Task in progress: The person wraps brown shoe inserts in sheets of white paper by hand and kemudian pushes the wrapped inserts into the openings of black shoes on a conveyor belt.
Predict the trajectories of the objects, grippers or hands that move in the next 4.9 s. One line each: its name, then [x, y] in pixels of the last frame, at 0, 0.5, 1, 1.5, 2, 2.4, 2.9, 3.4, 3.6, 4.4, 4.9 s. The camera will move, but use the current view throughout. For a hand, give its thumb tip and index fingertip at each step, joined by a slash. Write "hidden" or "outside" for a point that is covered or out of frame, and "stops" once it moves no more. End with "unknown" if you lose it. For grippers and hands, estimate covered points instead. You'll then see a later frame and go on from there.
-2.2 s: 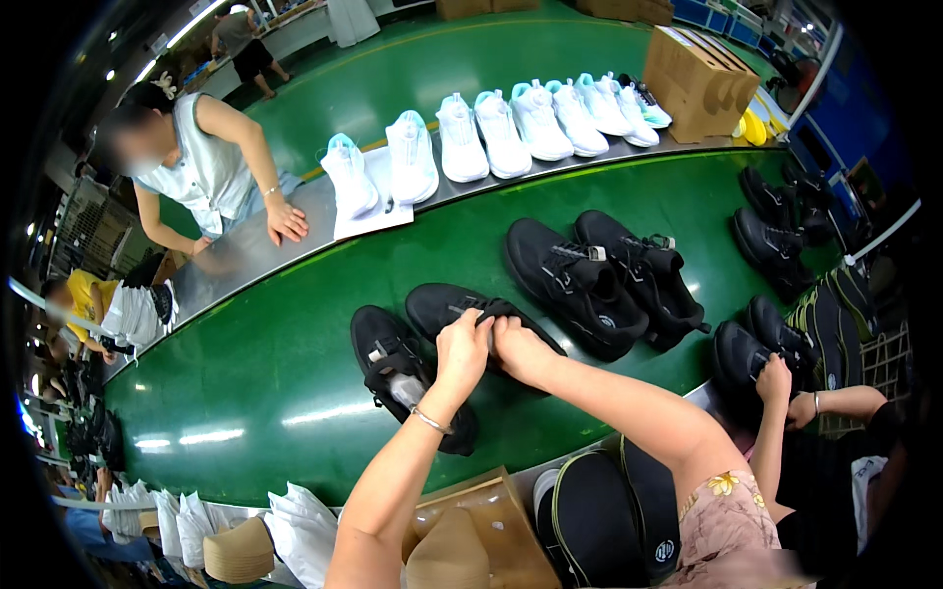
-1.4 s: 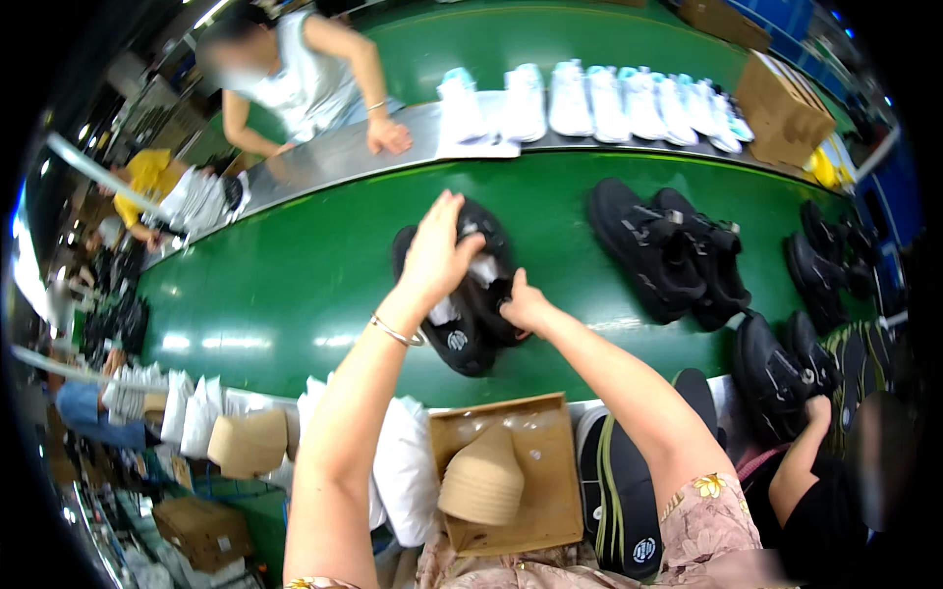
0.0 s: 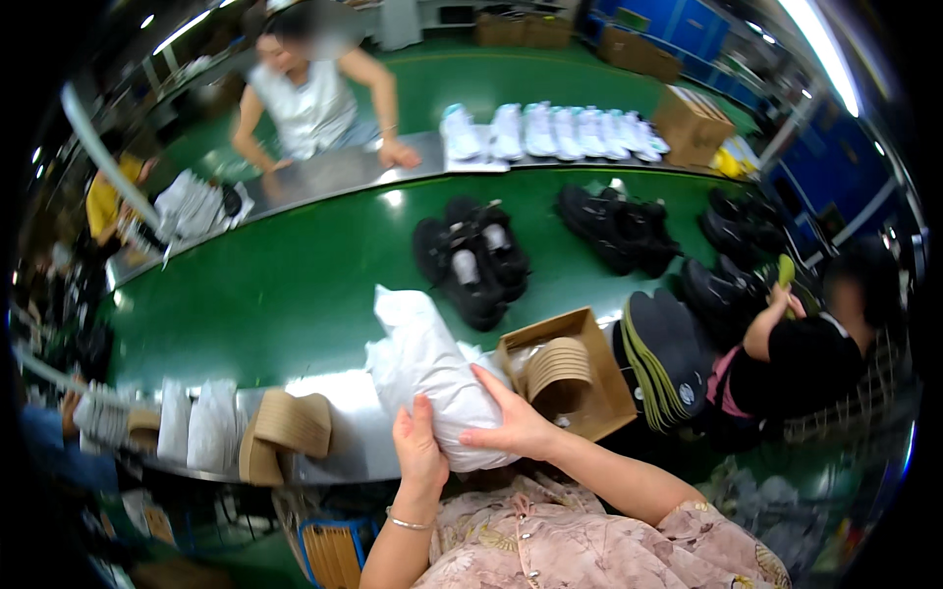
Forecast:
black shoe: [601, 228] [601, 228] [601, 228] [601, 228] [601, 228] [592, 223] [581, 233] [572, 228] [571, 245] [572, 256] [569, 246]
white paper-wrapped insert: [439, 377] [534, 272] [586, 263] [584, 242] [596, 255] [693, 265] [692, 282] [651, 272] [636, 271] [619, 273] [574, 272]
left hand: [421, 394]/[429, 383] [526, 263]/[544, 259] [561, 239]/[580, 236] [589, 239]/[586, 244] [602, 242]/[587, 245] [618, 234]/[608, 237] [545, 196]/[545, 200] [579, 241]/[586, 224] [588, 249]/[583, 242] [598, 251]/[588, 252] [577, 250]/[578, 242]
right hand: [464, 440]/[476, 366] [569, 296]/[556, 256] [613, 286]/[626, 260] [615, 277]/[625, 254] [627, 276]/[633, 267] [709, 288]/[719, 286] [712, 303]/[723, 296] [673, 284]/[684, 265] [657, 280]/[666, 260] [636, 286]/[636, 259] [586, 284]/[585, 261]

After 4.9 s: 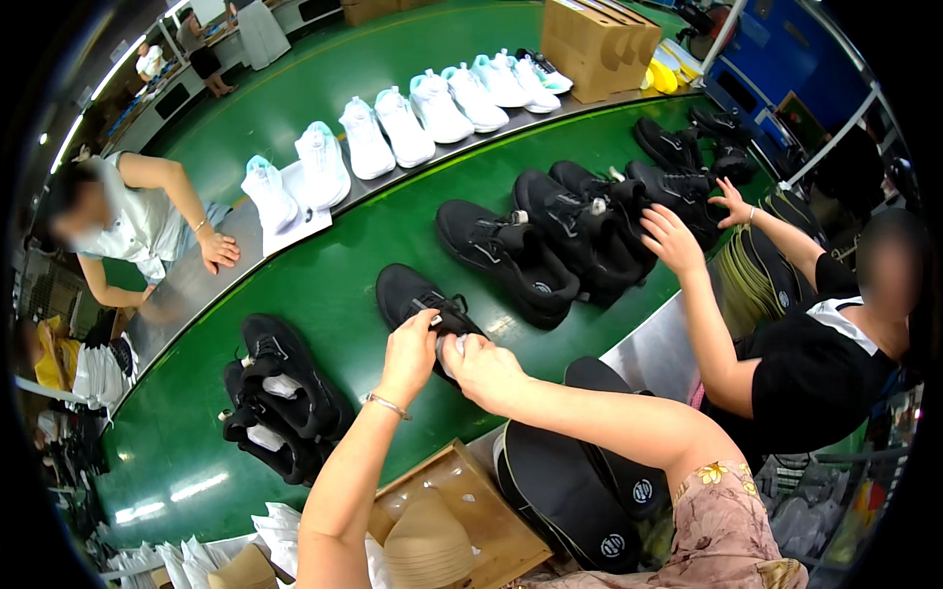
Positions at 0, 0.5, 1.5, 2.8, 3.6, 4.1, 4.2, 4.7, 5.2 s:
black shoe: [430, 317] [427, 321] [399, 353] stops
black shoe: [507, 262] [507, 262] [507, 262] [507, 262] [507, 262] [463, 275] [462, 274] [460, 266] [457, 281]
white paper-wrapped insert: [449, 349] [431, 359] [393, 379] stops
white paper-wrapped insert: hidden hidden [340, 576] outside [515, 388] [508, 287] [491, 278] [477, 278] [469, 287]
left hand: [435, 330]/[435, 314] [438, 332]/[438, 319] [289, 571]/[282, 556] outside/[321, 556] [474, 335]/[484, 334] [480, 257]/[464, 233] [477, 255]/[469, 247] [471, 253]/[464, 254] [462, 266]/[457, 267]
right hand: [466, 369]/[455, 339] [450, 356]/[448, 344] outside/[396, 584] outside [532, 410]/[567, 375] [525, 307]/[531, 278] [500, 299]/[505, 273] [480, 298]/[494, 271] [469, 287]/[475, 277]

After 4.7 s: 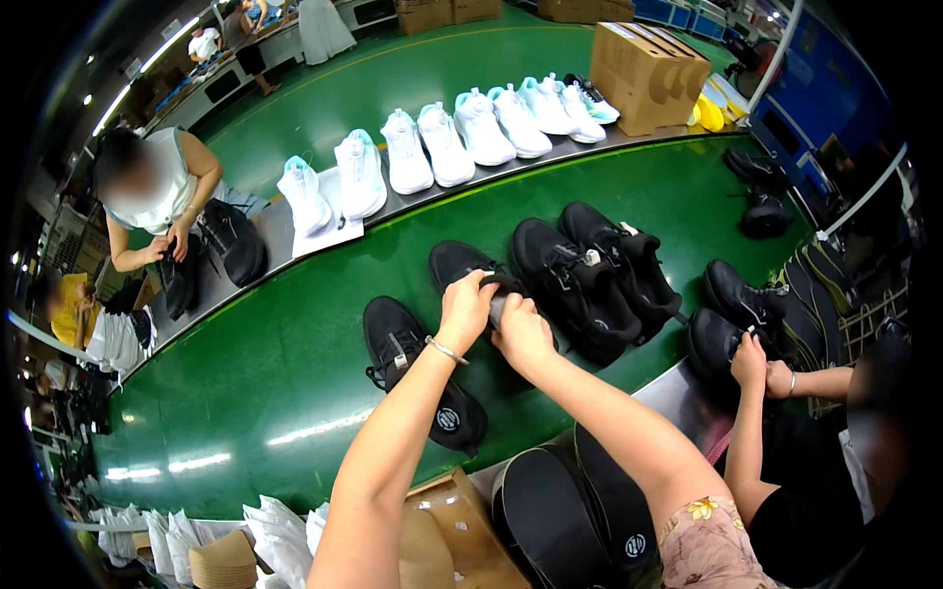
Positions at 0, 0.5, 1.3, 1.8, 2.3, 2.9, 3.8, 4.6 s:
black shoe: [483, 294] [477, 309] [445, 333] stops
black shoe: [575, 289] [575, 289] [575, 289] [575, 289] [575, 289] [575, 289] [575, 289] [533, 302]
white paper-wrapped insert: [498, 309] [482, 319] [453, 337] stops
white paper-wrapped insert: [277, 539] [277, 539] [277, 539] [310, 530] [304, 568] [265, 568] [636, 362] [636, 306]
left hand: [495, 282]/[488, 282] [485, 295]/[480, 295] [164, 505]/[161, 480] [332, 570]/[343, 569] outside [232, 588]/[255, 555] [550, 331]/[537, 325] [555, 341]/[533, 342]
right hand: [499, 328]/[517, 303] [491, 316]/[498, 306] outside outside/[341, 561] outside outside/[304, 582] [643, 419]/[677, 374] [675, 350]/[684, 310]

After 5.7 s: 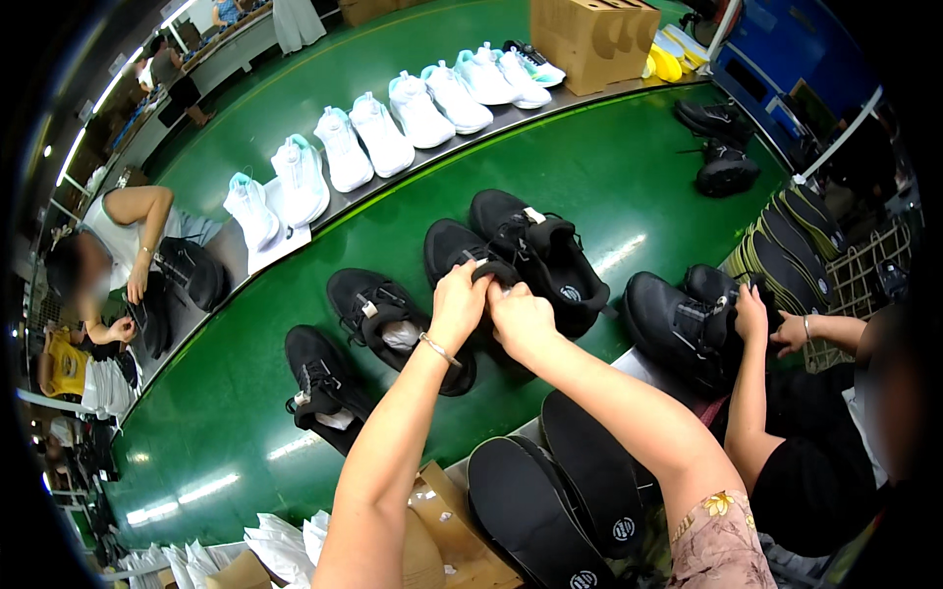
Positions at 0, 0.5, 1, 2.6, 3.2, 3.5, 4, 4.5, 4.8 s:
black shoe: [474, 283] [475, 282] [470, 286] [439, 323] stops
black shoe: [541, 258] [541, 258] [541, 258] [541, 258] [541, 258] [541, 258] [541, 258] [541, 258] [495, 278]
white paper-wrapped insert: outside outside outside outside [323, 572] outside outside [500, 450] [609, 357]
left hand: [489, 275]/[484, 266] [484, 272]/[485, 266] [481, 277]/[480, 272] [325, 567]/[297, 550] [359, 555]/[342, 543] outside/[313, 582] [266, 570]/[314, 535] [468, 399]/[502, 388] [519, 295]/[491, 278]
right hand: [503, 316]/[502, 285] [494, 313]/[500, 278] [487, 300]/[492, 284] outside/[392, 568] [371, 588]/[398, 557] outside outside/[363, 572] [523, 481]/[572, 434] [613, 385]/[658, 350]

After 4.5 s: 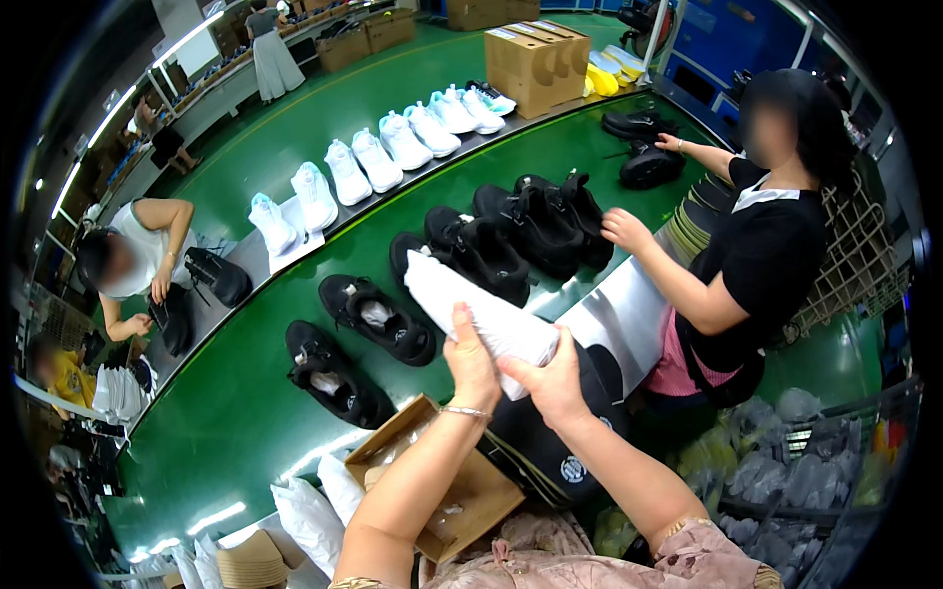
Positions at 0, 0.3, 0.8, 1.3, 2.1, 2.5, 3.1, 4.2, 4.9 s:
black shoe: [477, 255] [467, 250] [464, 251] [462, 254] [458, 256] [439, 265] stops
white paper-wrapped insert: [479, 321] [543, 265] [482, 253] hidden hidden hidden [444, 268] stops
white paper-wrapped insert: [309, 523] [309, 523] [309, 523] [309, 523] hidden hidden [328, 516] [319, 531] [502, 303]
left hand: [455, 304]/[480, 312] [485, 252]/[465, 247] [475, 230]/[470, 230] [471, 234]/[469, 234] [470, 239]/[462, 236] [382, 269]/[362, 235] [318, 535]/[319, 534] [282, 528]/[311, 494] [489, 261]/[485, 277]
right hand: [501, 358]/[535, 330] [560, 297]/[589, 269] [490, 275]/[496, 253] [479, 266]/[485, 256] [477, 266]/[479, 243] [531, 281]/[526, 262] [355, 558]/[356, 527] outside/[336, 546] [538, 340]/[554, 315]

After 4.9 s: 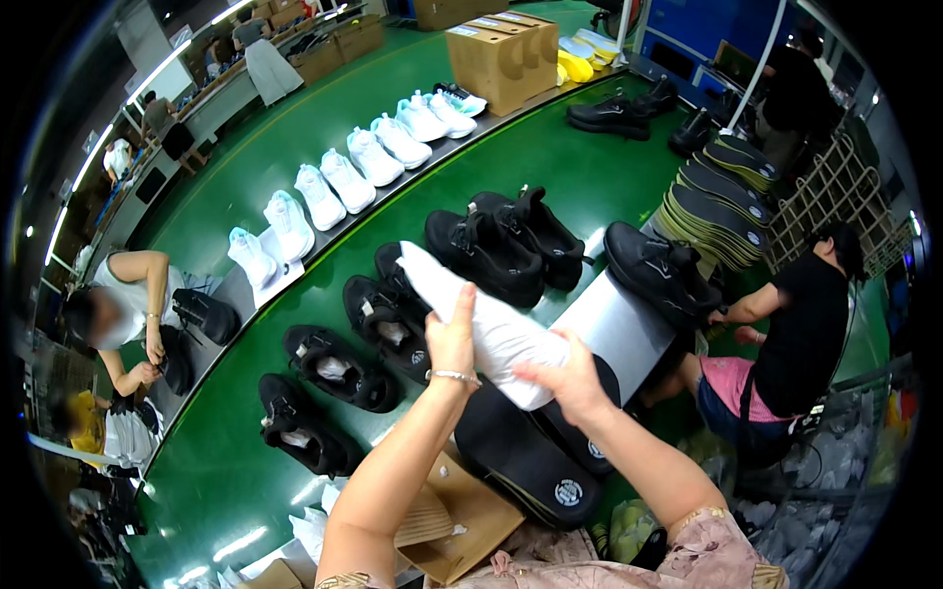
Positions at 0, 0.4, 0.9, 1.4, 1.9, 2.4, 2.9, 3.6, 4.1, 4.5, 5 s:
black shoe: [483, 258] [470, 254] [478, 275] [476, 277] [478, 287] [474, 289] [473, 284] [462, 295] stops
white paper-wrapped insert: [483, 327] [553, 266] [494, 285] [484, 289] [477, 286] stops
white paper-wrapped insert: hidden hidden hidden hidden hidden hidden hidden hidden [365, 521] [387, 497] [351, 532]
left hand: [464, 285]/[465, 298] [482, 233]/[450, 216] [473, 266]/[467, 259] [480, 263]/[468, 267] [472, 260]/[460, 264] [470, 264]/[459, 265] [480, 278]/[469, 282] [394, 284]/[369, 254] [300, 553]/[300, 546] [386, 529]/[389, 528] [341, 561]/[361, 551]
right hand: [521, 366]/[540, 334] [587, 297]/[610, 265] [513, 301]/[519, 273] [495, 310]/[498, 281] [516, 289]/[505, 266] [515, 305]/[516, 291] [481, 302]/[491, 296] [510, 286]/[513, 267] [380, 572]/[371, 551] [391, 553]/[409, 513] outside/[371, 558]

